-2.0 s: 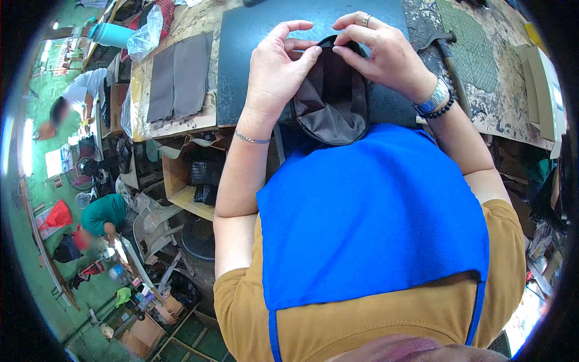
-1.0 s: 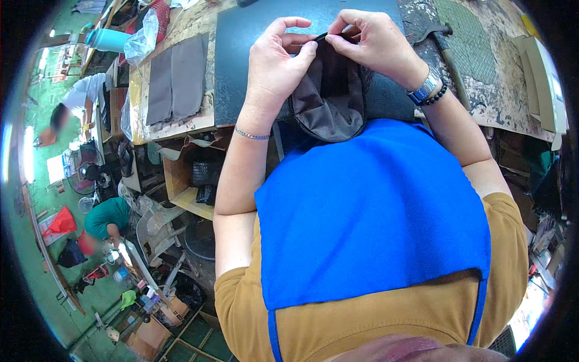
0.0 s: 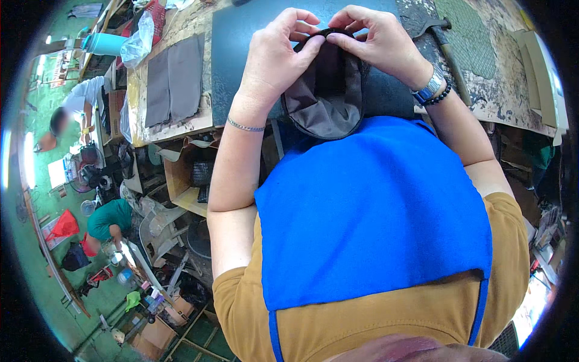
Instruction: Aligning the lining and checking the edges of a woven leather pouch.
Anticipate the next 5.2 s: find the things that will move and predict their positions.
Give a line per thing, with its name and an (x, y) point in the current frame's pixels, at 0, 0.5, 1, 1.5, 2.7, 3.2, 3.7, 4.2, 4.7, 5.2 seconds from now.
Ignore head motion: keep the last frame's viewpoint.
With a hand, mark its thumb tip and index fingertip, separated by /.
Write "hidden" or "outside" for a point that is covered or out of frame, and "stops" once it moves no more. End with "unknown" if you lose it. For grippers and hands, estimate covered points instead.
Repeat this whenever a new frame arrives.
black woven leather pouch with brown lining: (326, 87) (343, 66) (335, 67) (334, 65) (339, 73) (294, 64) (301, 62) (302, 62) (310, 67) (308, 69)
left hand: (317, 37)/(311, 23) (304, 27)/(308, 20) (294, 33)/(301, 28) (301, 33)/(298, 18) (306, 35)/(304, 29) (257, 33)/(252, 32) (315, 98)/(308, 80) (317, 96)/(309, 82) (328, 109)/(318, 95) (327, 103)/(319, 90)
right hand: (334, 35)/(335, 29) (338, 17)/(338, 8) (320, 29)/(315, 21) (317, 21)/(323, 15) (325, 32)/(323, 24) (343, 95)/(333, 68) (334, 91)/(321, 80) (332, 91)/(325, 80) (336, 102)/(331, 94) (347, 69)/(341, 31)

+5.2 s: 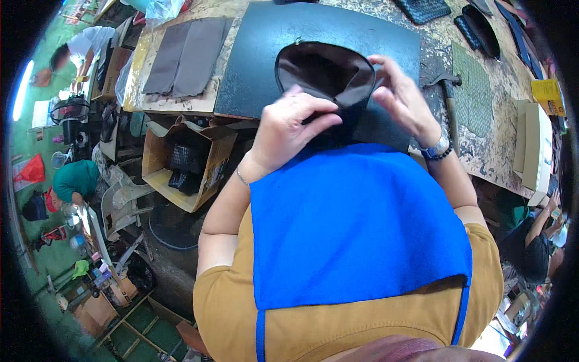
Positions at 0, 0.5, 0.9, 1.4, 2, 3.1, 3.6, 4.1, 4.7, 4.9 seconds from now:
black woven leather pouch with brown lining: (327, 86) (330, 97) (330, 114) (329, 110) (330, 113) (333, 120) (329, 128) (332, 139) (330, 130) (329, 130)
left hand: (336, 122)/(332, 108) (314, 60)/(311, 53) (294, 81)/(286, 81) (296, 84)/(296, 87) (283, 82)/(287, 93) (299, 103)/(300, 109) (306, 106)/(307, 113) (312, 119)/(311, 124) (305, 119)/(293, 112) (298, 127)/(294, 114)
right hand: (363, 97)/(366, 61) (367, 102)/(365, 76) (366, 106)/(370, 93) (368, 100)/(372, 104) (383, 95)/(381, 111) (362, 94)/(359, 79) (328, 112)/(329, 106) (328, 127)/(331, 117) (328, 120)/(333, 110) (327, 116)/(330, 105)

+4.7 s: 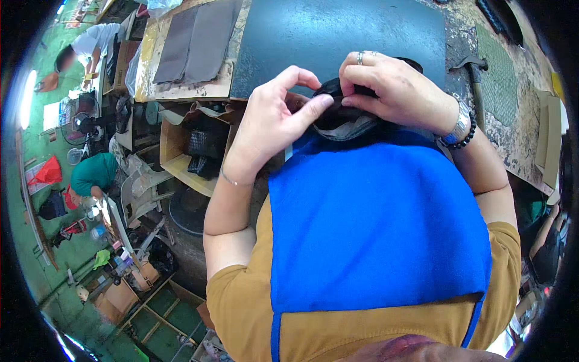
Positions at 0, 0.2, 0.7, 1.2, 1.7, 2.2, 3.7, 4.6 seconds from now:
black woven leather pouch with brown lining: (355, 113) (354, 113) (348, 94) (350, 78) (347, 82) (346, 86) (343, 82) (345, 81)
left hand: (328, 101)/(314, 94) (321, 110)/(316, 96) (286, 60)/(288, 55) (307, 44)/(305, 36) (308, 47)/(299, 46) (305, 46)/(297, 40) (299, 50)/(298, 27) (303, 41)/(294, 22)
right hand: (352, 102)/(357, 92) (351, 98)/(354, 87) (372, 67)/(361, 46) (326, 36)/(321, 33) (320, 40)/(321, 38) (315, 41)/(317, 37) (313, 40)/(314, 41) (319, 38)/(326, 31)

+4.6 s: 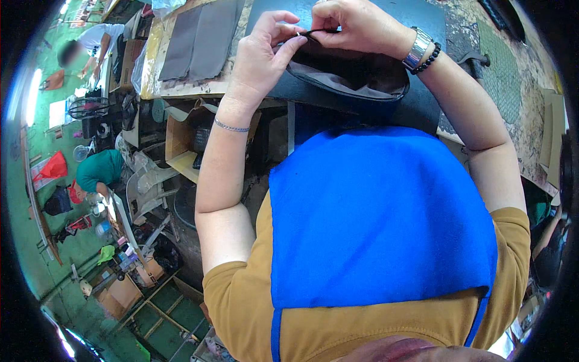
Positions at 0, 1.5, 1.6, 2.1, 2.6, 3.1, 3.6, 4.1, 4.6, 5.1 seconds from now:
black woven leather pouch with brown lining: (346, 77) (357, 70) (355, 68) (358, 68) (361, 69) (362, 70) (363, 68) (363, 69) (358, 66) (344, 70)
left hand: (303, 39)/(294, 20) (309, 17)/(303, 7) (307, 19)/(301, 9) (313, 21)/(305, 8) (313, 21)/(307, 9) (312, 20)/(306, 7) (314, 20)/(308, 7) (315, 21)/(307, 9) (308, 16)/(301, 2) (301, 24)/(293, 12)
right hand: (319, 35)/(326, 29) (366, 43)/(363, 38) (365, 43)/(361, 39) (358, 40)/(355, 31) (353, 36)/(351, 28) (346, 33)/(343, 24) (339, 28)/(337, 21) (330, 26)/(330, 19) (371, 45)/(377, 40) (398, 109)/(396, 95)

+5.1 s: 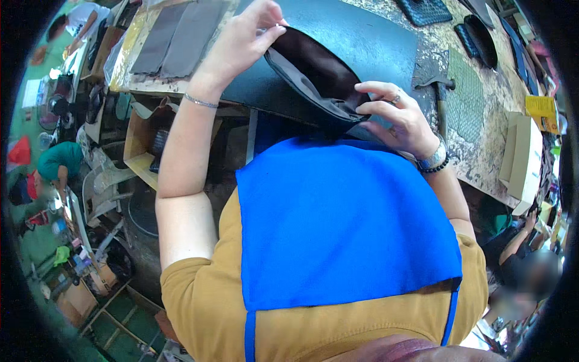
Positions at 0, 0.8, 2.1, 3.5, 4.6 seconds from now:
black woven leather pouch with brown lining: (317, 81) (312, 72) (299, 75) (302, 106) (307, 109)
left hand: (285, 32)/(280, 19) (320, 123)/(320, 105) (239, 100)/(243, 94) (297, 71)/(303, 71) (304, 81)/(299, 81)
right hand: (364, 124)/(364, 110) (340, 118)/(338, 105) (330, 43)/(322, 34) (333, 70)/(336, 64) (335, 70)/(337, 65)

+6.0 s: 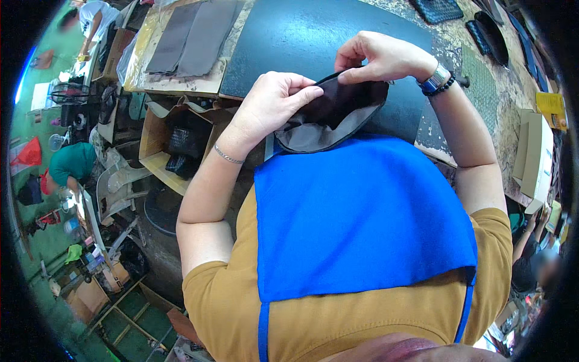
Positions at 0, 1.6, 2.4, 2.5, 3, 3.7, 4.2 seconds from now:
black woven leather pouch with brown lining: (333, 112) (325, 76) (313, 60) (322, 67) (328, 71) (324, 71) (298, 57)
left hand: (318, 92)/(316, 92) (262, 44)/(277, 42) (308, 88)/(318, 68) (312, 94)/(323, 74) (325, 100)/(330, 77) (296, 81)/(323, 71) (307, 91)/(309, 59)
right hand: (341, 82)/(343, 77) (377, 74)/(377, 80) (371, 77)/(359, 76) (364, 60)/(353, 62) (346, 38)/(349, 36) (346, 39)/(340, 27) (351, 79)/(348, 28)

